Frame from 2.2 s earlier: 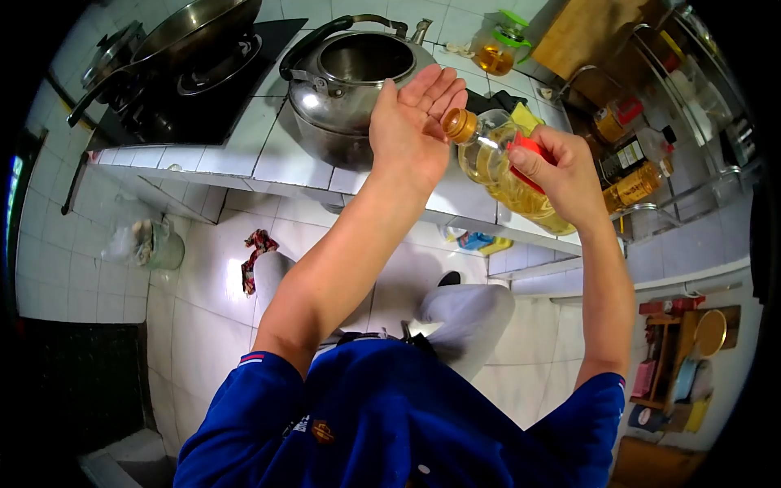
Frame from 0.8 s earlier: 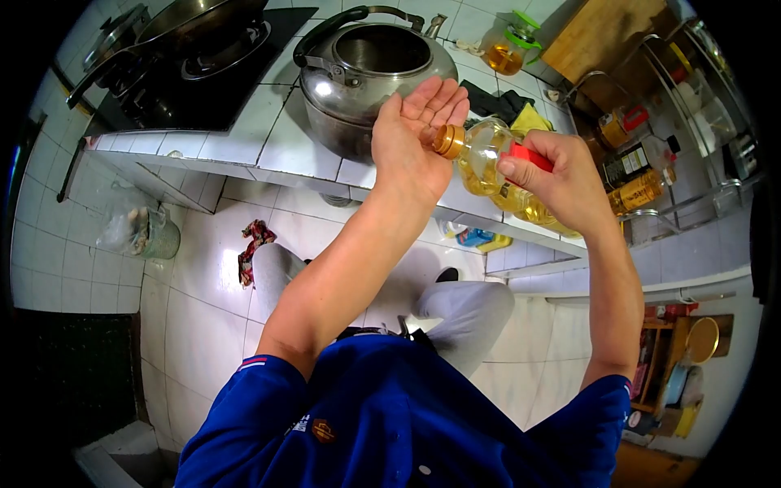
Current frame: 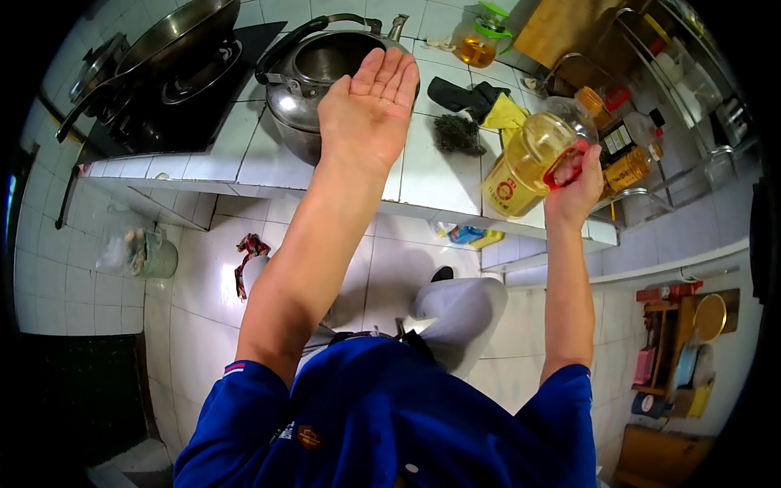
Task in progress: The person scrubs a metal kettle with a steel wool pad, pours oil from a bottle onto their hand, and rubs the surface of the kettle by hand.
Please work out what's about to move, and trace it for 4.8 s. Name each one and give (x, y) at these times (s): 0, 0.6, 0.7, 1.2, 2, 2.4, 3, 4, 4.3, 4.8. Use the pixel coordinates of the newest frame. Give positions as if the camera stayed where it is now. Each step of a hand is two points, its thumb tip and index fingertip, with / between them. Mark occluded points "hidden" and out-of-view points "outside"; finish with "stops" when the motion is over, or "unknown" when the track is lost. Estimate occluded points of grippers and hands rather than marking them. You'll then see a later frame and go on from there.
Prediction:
stainless steel kettle: (312, 88) (312, 88) (312, 88) (312, 88) (300, 77) (323, 74) (296, 66) (293, 62) (308, 88) (285, 68)
oil bottle with red handle: (535, 159) (526, 151) (441, 140) stops
left hand: (346, 78)/(380, 54) (328, 82)/(354, 53) (320, 79)/(346, 49) (415, 30)/(431, 38) (325, 120)/(322, 91) (283, 61)/(277, 44) (335, 69)/(292, 46) (244, 14)/(263, 11) (258, 28)/(291, 39) (338, 88)/(276, 67)
right hand: (596, 148)/(574, 145) (589, 157)/(584, 157) (563, 178)/(571, 174) (441, 109)/(431, 100) (306, 75)/(329, 79) (332, 56)/(358, 73) (321, 28)/(352, 53) (343, 21)/(385, 49) (349, 46)/(398, 61) (297, 48)/(336, 68)

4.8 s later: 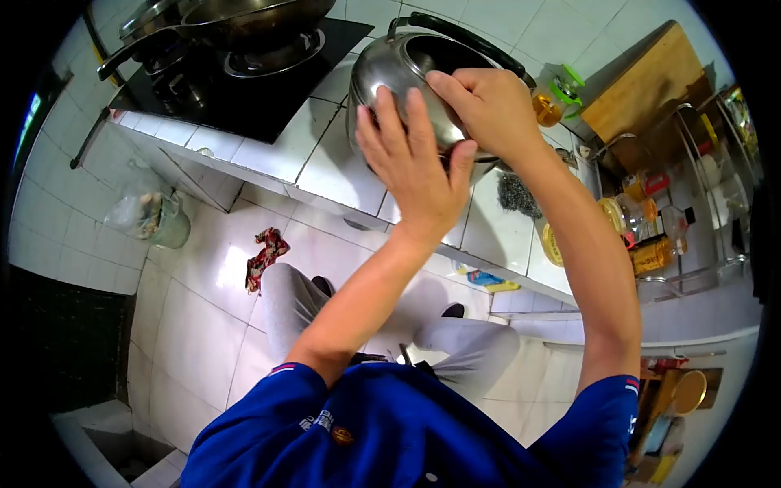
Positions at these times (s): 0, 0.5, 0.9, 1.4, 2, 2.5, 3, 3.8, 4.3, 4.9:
stainless steel kettle: (430, 102) (459, 137) (449, 139) (458, 149) (459, 139) (461, 138) (462, 143) (462, 150) (462, 147) (469, 154)
left hand: (467, 140)/(409, 92) (426, 122)/(409, 87) (402, 128)/(387, 98) (437, 147)/(407, 109) (413, 133)/(396, 105) (389, 132)/(389, 109) (402, 150)/(397, 139) (378, 123)/(354, 107) (462, 173)/(429, 131) (427, 131)/(415, 110)
right hand: (433, 79)/(458, 112) (431, 84)/(452, 106) (414, 104)/(435, 119) (420, 105)/(433, 119) (455, 142)/(472, 128) (471, 153)/(483, 135) (529, 182)/(491, 128) (548, 76)/(554, 60) (472, 137)/(487, 157) (466, 120)/(482, 150)

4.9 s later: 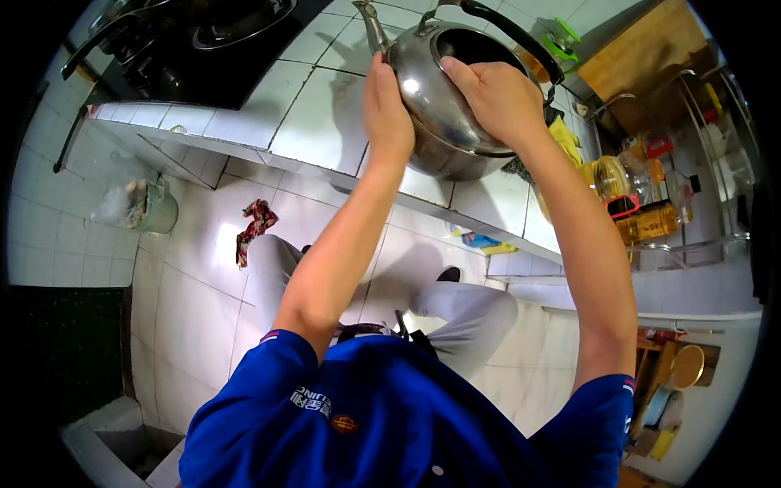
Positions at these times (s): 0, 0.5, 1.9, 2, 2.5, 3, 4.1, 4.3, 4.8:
stainless steel kettle: (454, 105) (460, 104) (468, 96) stops
oil bottle with red handle: (603, 182) (603, 182) (591, 197) (586, 205) (501, 229) (455, 226) (446, 219) (448, 218) (497, 212)
left hand: (403, 79)/(390, 60) (414, 87)/(400, 67) (341, 106)/(395, 82) (341, 110)/(398, 85) (344, 126)/(405, 100) (336, 139)/(393, 112) (334, 143)/(388, 115) (335, 142)/(389, 115) (340, 126)/(388, 101)
right hand: (446, 64)/(467, 99) (446, 60)/(465, 97) (621, 193)/(614, 204) (611, 201)/(608, 211) (503, 258)/(533, 234) (454, 257)/(489, 230) (442, 257)/(475, 226) (442, 256)/(474, 224) (509, 224)/(529, 216)

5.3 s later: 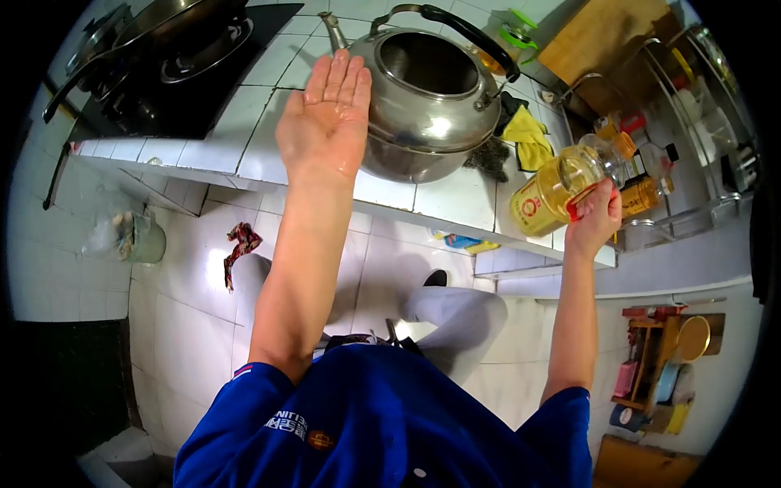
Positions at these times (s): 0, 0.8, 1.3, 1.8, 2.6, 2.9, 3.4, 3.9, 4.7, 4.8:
stainless steel kettle: (425, 102) (425, 102) (413, 96) (405, 94) (420, 94) (430, 77) (430, 77) (420, 96) stops
oil bottle with red handle: (564, 188) (538, 194) stops
left hand: (294, 92)/(329, 59) (309, 79)/(345, 43) (376, 33)/(371, 36) (375, 11)/(393, 26) (373, 63)/(364, 52) outside (335, 24)/(366, 4) (362, 67)/(361, 60) (371, 68)/(361, 53) (368, 71)/(355, 57)
right hand: (607, 181)/(596, 191) (472, 102)/(469, 87) (417, 75)/(429, 86) (412, 70)/(426, 84) (393, 62)/(400, 73) (404, 152)/(378, 156) (466, 75)/(394, 70) (404, 78)/(429, 86) (391, 85)/(419, 55) (384, 82)/(414, 55)

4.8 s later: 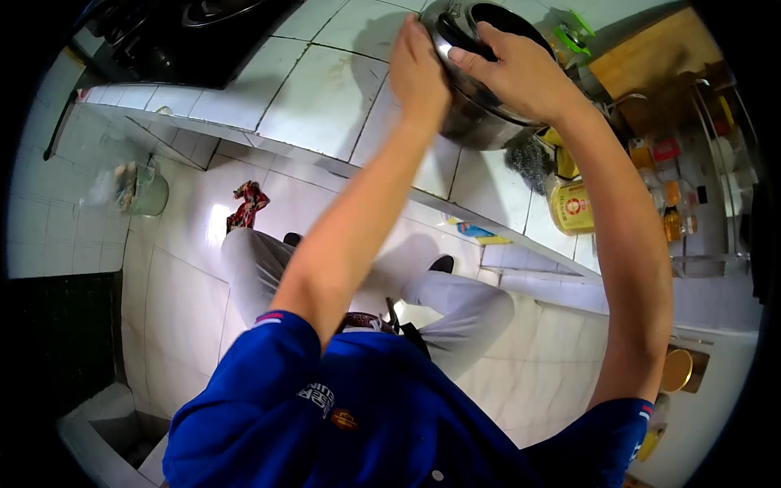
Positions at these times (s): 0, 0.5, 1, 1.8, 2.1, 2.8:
stainless steel kettle: (483, 83) (461, 61) (447, 70) (423, 71) (421, 67) (406, 64)
left hand: (431, 41)/(415, 23) (423, 61)/(395, 37) (398, 61)/(376, 33) (370, 17)/(399, 25) (375, 47)/(356, 41) (379, 54)/(359, 33)
right hand: (451, 58)/(482, 35) (426, 42)/(462, 45) (420, 43)/(450, 38) (421, 62)/(443, 35) (423, 72)/(444, 41) (447, 120)/(440, 62)

